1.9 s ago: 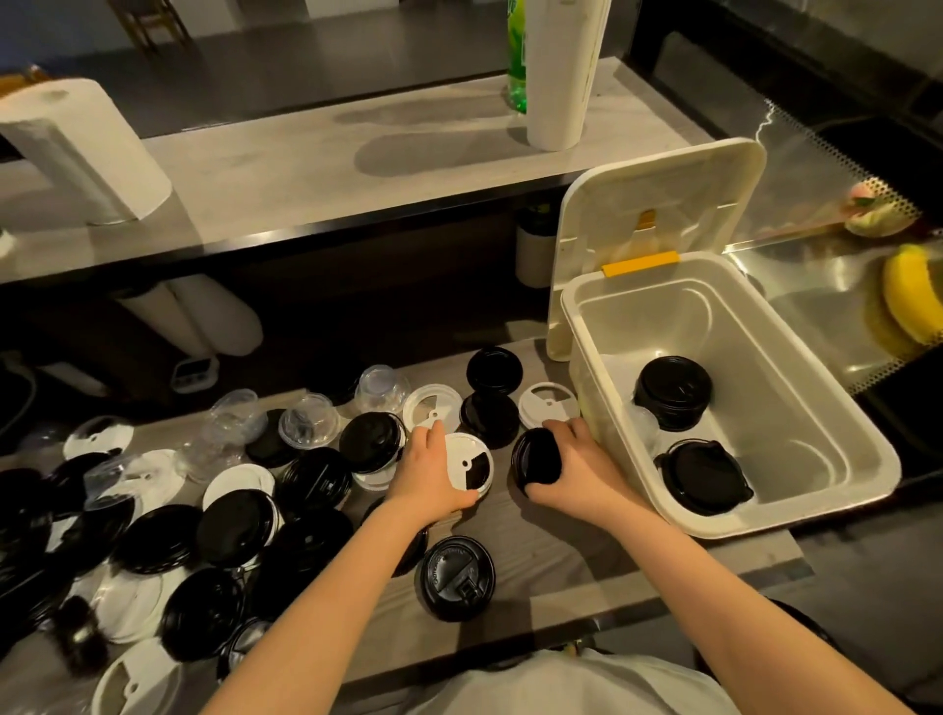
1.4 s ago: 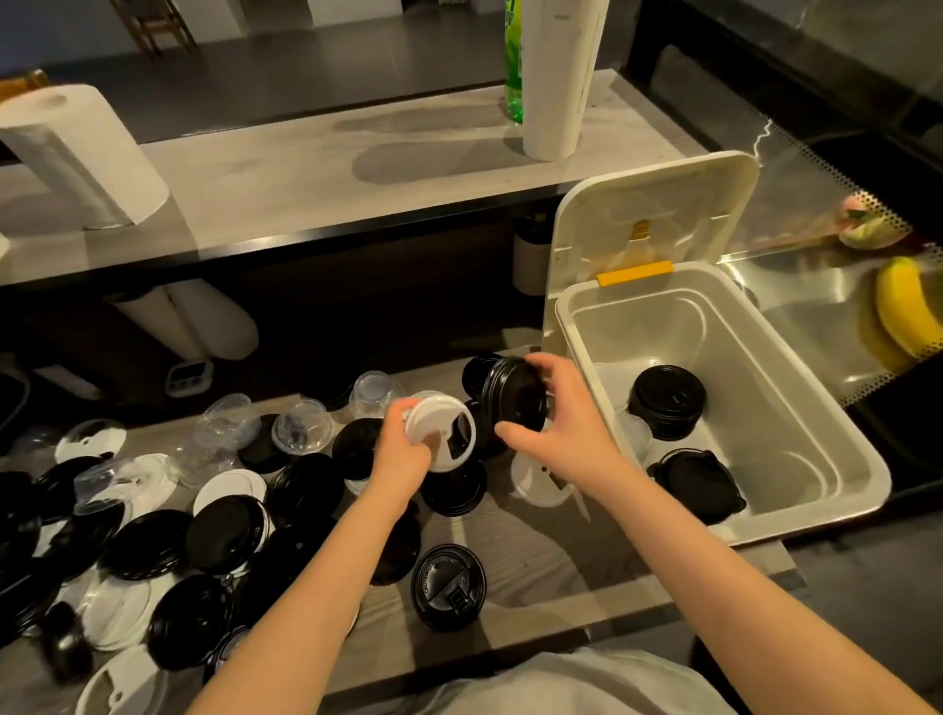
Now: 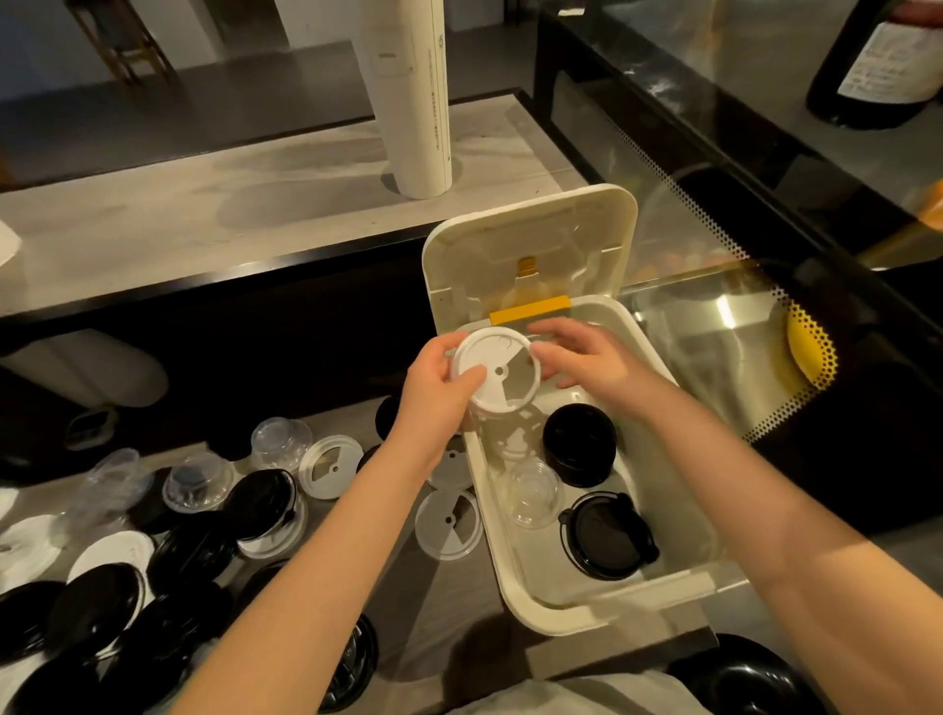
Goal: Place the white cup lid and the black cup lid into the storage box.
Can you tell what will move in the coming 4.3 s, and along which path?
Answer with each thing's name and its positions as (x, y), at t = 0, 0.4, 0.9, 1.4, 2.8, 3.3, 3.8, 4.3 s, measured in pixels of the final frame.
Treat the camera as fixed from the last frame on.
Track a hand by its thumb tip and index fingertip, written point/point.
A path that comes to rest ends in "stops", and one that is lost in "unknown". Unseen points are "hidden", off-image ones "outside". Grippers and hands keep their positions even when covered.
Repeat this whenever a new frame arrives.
white cup lid: (497, 370) (509, 391) (513, 426) hidden (510, 428) stops
white cup lid: (449, 466) (449, 466) (449, 466) (449, 466) (443, 454) (348, 382) (485, 343) (540, 401)
white cup lid: (448, 523) (448, 523) (448, 523) (448, 523) (449, 526) (391, 457) (577, 349) (625, 348)
left hand: (480, 366)/(474, 335) (484, 398)/(458, 346) (485, 397)/(458, 342) (375, 427)/(362, 391) (429, 489)/(449, 416) (366, 420)/(337, 350) (486, 394)/(479, 293) (516, 425)/(550, 370)
right hand: (528, 350)/(520, 330) (522, 391)/(523, 371) (520, 409)/(528, 404) (428, 376)/(423, 356) (421, 559)/(473, 484) (351, 489)/(423, 416) (530, 376)/(606, 317) (590, 373)/(642, 325)

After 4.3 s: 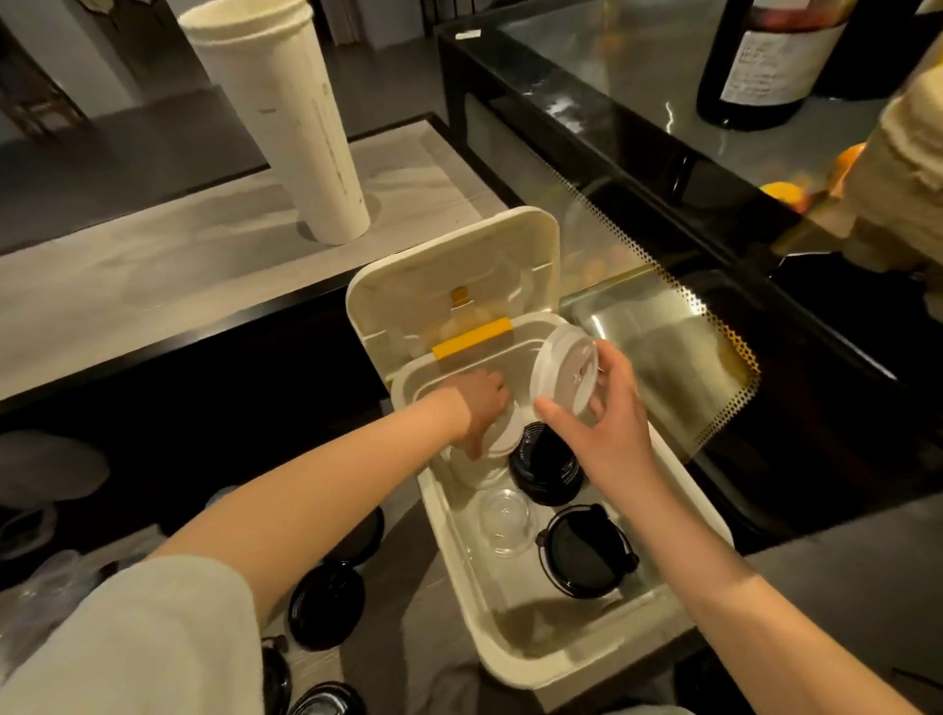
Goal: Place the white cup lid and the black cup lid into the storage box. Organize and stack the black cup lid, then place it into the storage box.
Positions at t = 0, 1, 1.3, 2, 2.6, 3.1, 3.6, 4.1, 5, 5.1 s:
white cup lid: (498, 427) (471, 446) hidden hidden hidden hidden hidden hidden hidden hidden
white cup lid: (566, 370) (540, 382) (465, 427) (472, 447) (482, 450) (475, 451) (469, 455) (472, 456) stops
black cup lid: (358, 534) (358, 534) (358, 534) (358, 534) (358, 534) (358, 534) (358, 534) (358, 534) (334, 527) (334, 522)
left hand: (477, 455)/(504, 392) (476, 420)/(465, 403) (429, 418)/(418, 379) (426, 423)/(422, 392) (424, 424)/(422, 396) (425, 424)/(423, 398) (388, 448)/(370, 401) (232, 557)/(212, 526) (239, 596)/(201, 556) (232, 588)/(185, 554)
right hand: (532, 404)/(580, 341) (512, 411)/(555, 343) (462, 461)/(472, 408) (488, 481)/(487, 417) (490, 449)/(505, 417) (481, 443)/(493, 419) (473, 471)/(481, 425) (347, 439)/(350, 413) (304, 588)/(338, 501) (303, 581)/(332, 495)

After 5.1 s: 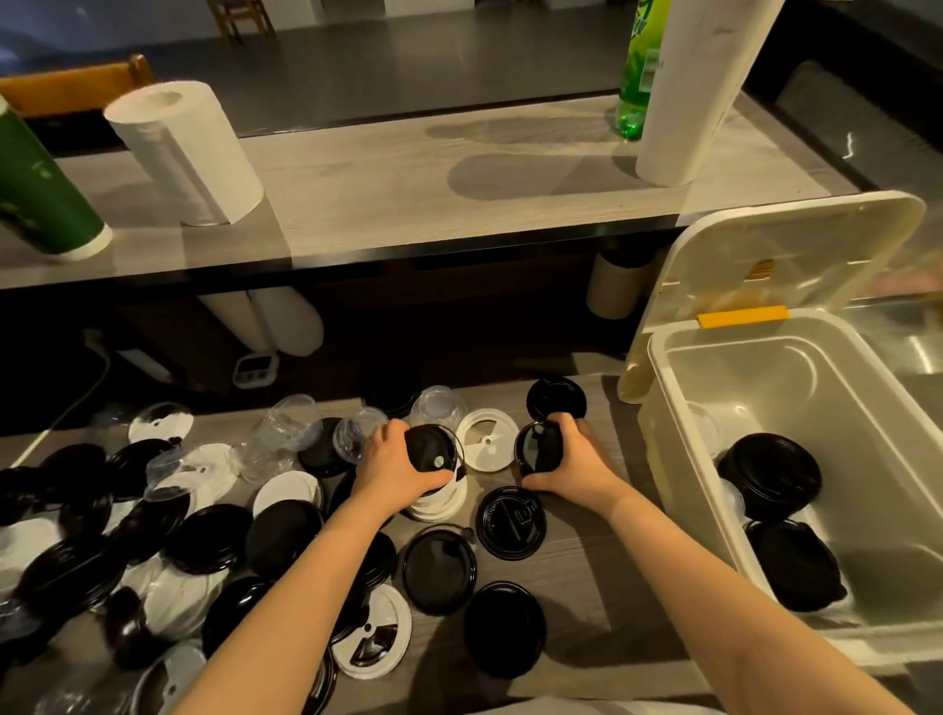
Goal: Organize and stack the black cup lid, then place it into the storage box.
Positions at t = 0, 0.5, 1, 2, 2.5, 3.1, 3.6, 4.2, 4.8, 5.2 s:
black cup lid with tab: (430, 448) (449, 439) (447, 451) (423, 457) (652, 392) (718, 387) (811, 419) (818, 562) (803, 556) (803, 558)
black cup lid: (539, 447) (509, 432) (480, 449) (539, 450) (814, 410) (769, 470) stops
black cup lid: (510, 522) (510, 522) (510, 522) (528, 446) (782, 406) (744, 476) hidden hidden hidden hidden
left hand: (450, 472)/(408, 430) (443, 428)/(433, 418) (461, 455)/(463, 424) (414, 457)/(409, 433) (632, 389)/(614, 346) (693, 377)/(677, 354) (785, 410)/(780, 389) (751, 488)/(723, 443) (743, 484)/(720, 453) (673, 462)/(644, 403)
right hand: (515, 488)/(542, 422) (487, 479)/(505, 386) (474, 500)/(463, 390) (512, 490)/(548, 406) (779, 455)/(821, 365) (778, 507)/(761, 436) (827, 417)/(797, 366) (821, 564)/(780, 511) (822, 525)/(810, 514) (775, 469)/(765, 433)

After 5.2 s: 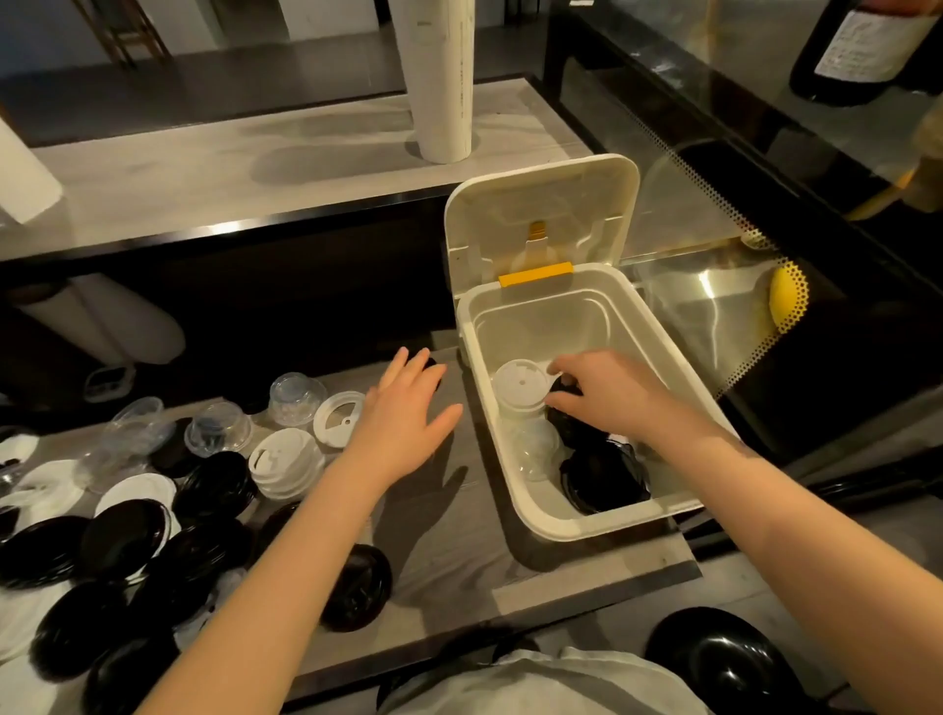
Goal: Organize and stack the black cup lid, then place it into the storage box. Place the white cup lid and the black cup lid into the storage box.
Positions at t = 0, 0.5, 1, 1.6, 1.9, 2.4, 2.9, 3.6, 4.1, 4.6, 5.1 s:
black cup lid with tab: (280, 528) (280, 528) (295, 542) (323, 438) (398, 376) (477, 353) (555, 347) (606, 476) stops
black cup lid: (357, 587) (357, 587) (351, 588) (396, 407) (527, 336) (579, 394) stops
left hand: (459, 399)/(442, 354) (281, 502)/(266, 462) (302, 580)/(291, 495) (350, 466)/(303, 402) (424, 402)/(368, 335) (505, 377)/(450, 311) (576, 384)/(540, 303) (522, 408)/(506, 363) (465, 398)/(442, 349) (289, 447)/(270, 415) (304, 459)/(280, 418)
right hand: (545, 394)/(547, 368) (342, 495)/(339, 466) (346, 621)/(335, 540) (370, 438)/(393, 375) (501, 361)/(529, 301) (577, 411)/(569, 354) (555, 335)/(549, 305) (617, 460)/(610, 435) (521, 377)/(522, 349) (363, 410)/(363, 382) (348, 452)/(336, 405)

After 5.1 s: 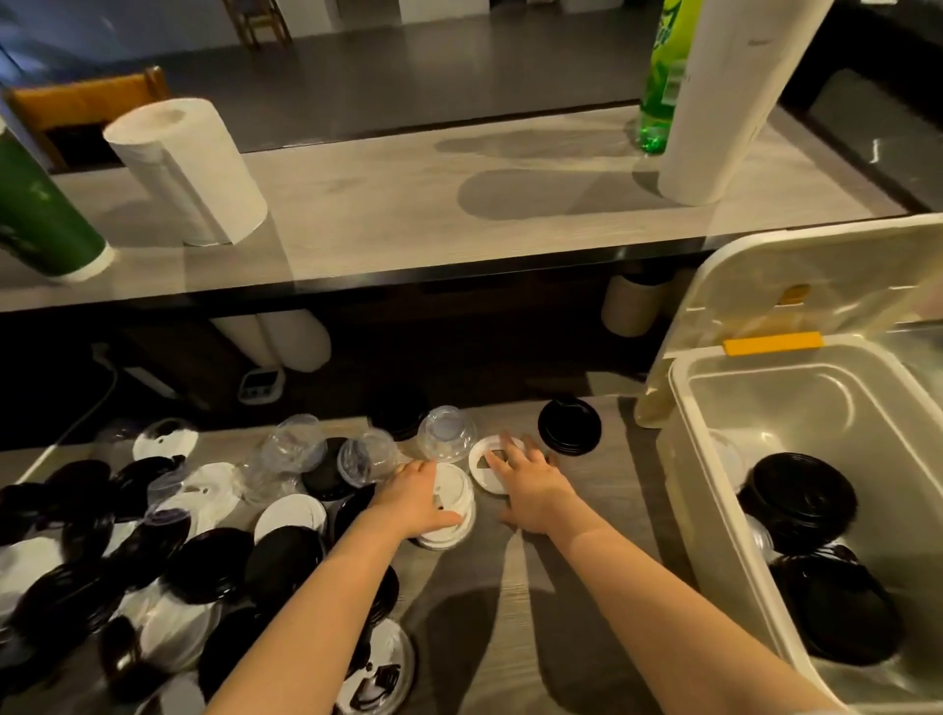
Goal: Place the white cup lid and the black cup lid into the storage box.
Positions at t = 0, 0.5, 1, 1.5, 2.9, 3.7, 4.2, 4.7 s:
white cup lid: (446, 494) (455, 456) (437, 455) (383, 478) (427, 471) (668, 452) (703, 416) (688, 431)
white cup lid: (495, 463) (522, 429) (438, 459) (354, 497) (408, 493) (726, 466) (764, 424) (720, 430)
black cup lid: hidden hidden hidden (321, 629) (525, 535) (813, 499) stops
left hand: (462, 513)/(432, 456) (479, 485)/(442, 416) (454, 502)/(389, 402) (331, 511)/(316, 453) (380, 489)/(377, 468) (676, 443)/(692, 444) (731, 403)/(723, 406) (727, 452)/(688, 397)
right hand: (501, 506)/(488, 448) (515, 433)/(524, 406) (434, 466)/(434, 430) (372, 491)/(363, 456) (507, 569)/(525, 475) (800, 529)/(797, 468) (803, 398)/(782, 376) (725, 428)/(724, 406)

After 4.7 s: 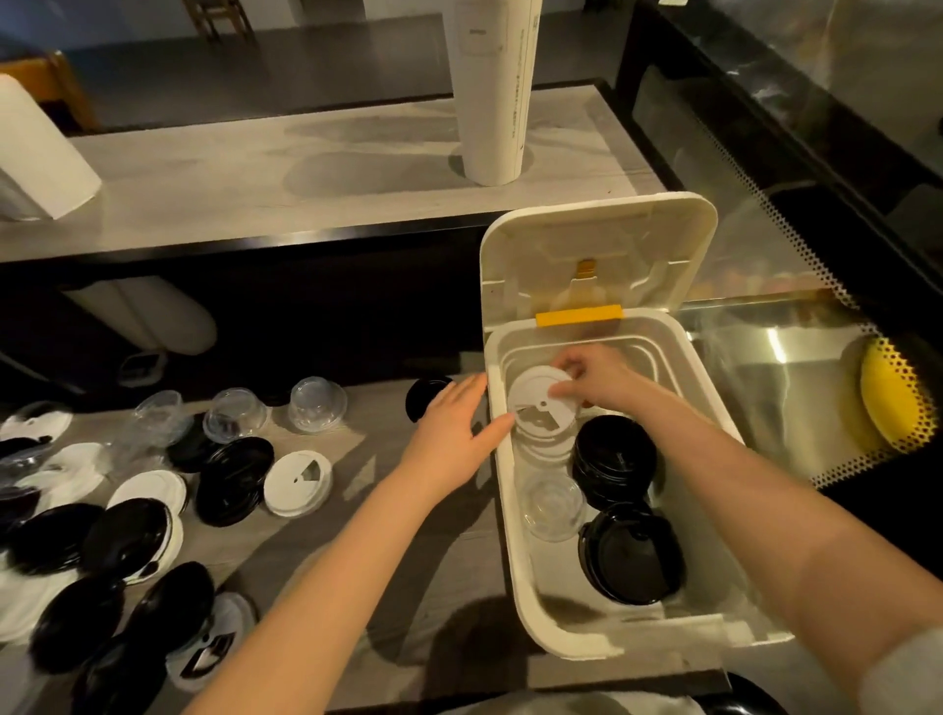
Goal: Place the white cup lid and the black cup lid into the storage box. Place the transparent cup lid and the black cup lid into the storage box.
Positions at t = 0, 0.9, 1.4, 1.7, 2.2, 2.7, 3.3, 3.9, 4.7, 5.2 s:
white cup lid: (542, 398) (549, 424) stops
transparent dome cup lid: (317, 404) (317, 404) (317, 404) (317, 404) (326, 406) (317, 393) (408, 365) (493, 377) (575, 495) (557, 511)
black cup lid: (427, 398) (427, 398) (427, 398) (426, 396) (420, 413) (388, 382) (552, 359) (611, 454) (616, 446) (616, 446)
left hand: (512, 411)/(493, 364) (474, 410)/(459, 385) (322, 450)/(308, 415) (309, 424)/(301, 378) (328, 416)/(315, 371) (329, 408)/(301, 372) (425, 380)/(386, 325) (516, 397)/(479, 340) (519, 470)/(510, 400) (517, 468)/(507, 401)
right hand: (547, 396)/(551, 377) (516, 356)/(511, 343) (387, 444)/(396, 414) (408, 444)/(419, 399) (404, 435)/(425, 415) (365, 405)/(400, 356) (514, 384)/(557, 333) (591, 472)/(612, 437) (564, 506)/(555, 441) (553, 500)/(517, 473)

